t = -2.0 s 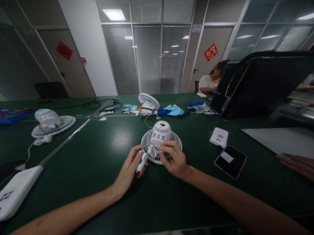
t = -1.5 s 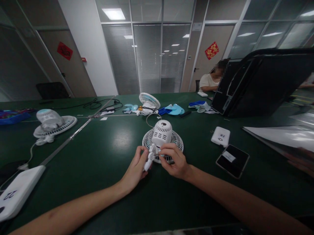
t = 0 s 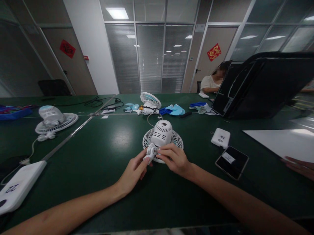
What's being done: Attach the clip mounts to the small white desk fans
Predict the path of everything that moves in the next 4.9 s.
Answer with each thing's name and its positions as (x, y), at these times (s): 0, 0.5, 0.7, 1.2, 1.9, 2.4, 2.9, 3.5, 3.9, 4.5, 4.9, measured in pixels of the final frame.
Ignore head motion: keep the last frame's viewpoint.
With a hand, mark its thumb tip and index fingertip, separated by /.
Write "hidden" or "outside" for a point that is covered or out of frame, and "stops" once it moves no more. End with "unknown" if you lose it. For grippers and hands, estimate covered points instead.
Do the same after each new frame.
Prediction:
right hand: (161, 157)/(158, 152) (159, 158)/(156, 154) (159, 155)/(158, 151) (158, 154)/(157, 149) (158, 154)/(151, 147) (157, 153)/(156, 150) (160, 155)/(156, 148) (160, 153)/(157, 149) (161, 154)/(154, 149) (160, 153)/(157, 149) (161, 153)/(157, 149)

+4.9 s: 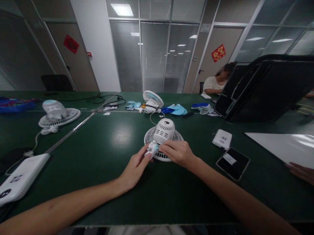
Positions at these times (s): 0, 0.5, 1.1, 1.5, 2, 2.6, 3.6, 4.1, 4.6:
small white desk fan: (164, 136) (164, 136) (164, 136) (164, 136) (164, 136) (164, 136) (164, 135) (160, 139) (120, 122)
white plastic clip mount: (151, 150) (151, 150) (151, 151) (151, 151) (151, 151) (151, 150) (149, 148) (138, 136) (103, 120)
screw with light blue knob: (156, 148) (156, 148) (157, 148) (157, 149) (157, 148) (157, 147) (155, 146) (140, 135) (103, 121)
left hand: (151, 154)/(153, 145) (151, 154)/(153, 145) (151, 154)/(154, 145) (151, 153)/(154, 145) (151, 153)/(154, 145) (151, 154)/(154, 145) (150, 152)/(150, 139) (143, 139)/(144, 137) (105, 124)/(104, 121)
right hand: (163, 151)/(159, 147) (162, 152)/(161, 149) (162, 153)/(159, 148) (162, 152)/(158, 147) (162, 152)/(158, 147) (163, 154)/(159, 151) (169, 151)/(159, 144) (186, 130)/(183, 124) (179, 134)/(175, 133)

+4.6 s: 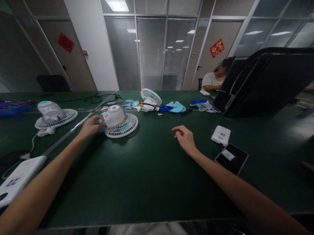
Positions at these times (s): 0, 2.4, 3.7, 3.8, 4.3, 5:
small white desk fan: (118, 121) (110, 114) (127, 122) (129, 123) (159, 128) (159, 129)
white plastic clip mount: (100, 119) hidden hidden (123, 140) (145, 156) (150, 152)
screw with light blue knob: (100, 121) (96, 140) hidden hidden hidden (162, 146)
left hand: (103, 123)/(101, 120) (87, 120)/(87, 119) unknown
right hand: (177, 131)/(173, 131) (167, 133)/(166, 130) (167, 132)/(166, 130) (168, 132)/(166, 132) (157, 154)/(153, 150) (163, 146)/(161, 146)

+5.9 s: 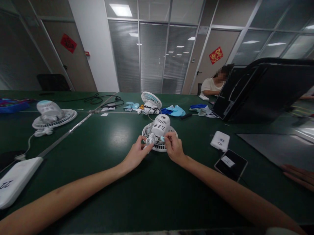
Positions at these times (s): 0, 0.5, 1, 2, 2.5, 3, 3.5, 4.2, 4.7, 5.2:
white plastic clip mount: (150, 141) (151, 143) (150, 143) (152, 146) stops
screw with light blue knob: (162, 139) (161, 138) (159, 139) (157, 140) (155, 139) (154, 140) (155, 141) stops
right hand: (165, 139)/(165, 139) (164, 140)/(163, 139) (163, 141)/(162, 140) (160, 145)/(155, 141) (160, 144)/(155, 137) (161, 144)/(155, 140) (158, 143)/(159, 144) (159, 144)/(157, 142) (159, 146)/(157, 140) (158, 144)/(158, 145)

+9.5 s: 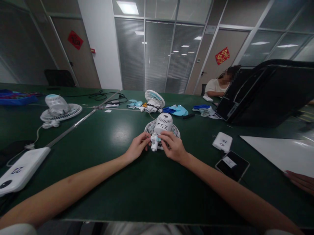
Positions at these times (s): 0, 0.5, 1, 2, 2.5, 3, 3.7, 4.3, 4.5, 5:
small white desk fan: (163, 130) (162, 130) (149, 126) (104, 111) (105, 111) (123, 117) (157, 129) stops
white plastic clip mount: (154, 144) (155, 145) (131, 129) hidden hidden hidden hidden (139, 143) (142, 141) (146, 141)
screw with light blue knob: (158, 138) (159, 139) (132, 123) (95, 116) (96, 132) (119, 142) (149, 154) (153, 155) (160, 140) (158, 141)
left hand: (151, 139)/(151, 140) (157, 147)/(159, 134) (136, 127)/(136, 124) (99, 117)/(95, 111) (98, 117)/(93, 119) unknown
right hand: (163, 142)/(159, 137) (167, 140)/(164, 141) (168, 141)/(164, 141) (167, 140)/(163, 142) (166, 140)/(163, 142) (166, 141)/(163, 142) (156, 157)/(150, 151) (157, 157)/(153, 151) (162, 145)/(160, 138) (160, 145)/(158, 138)

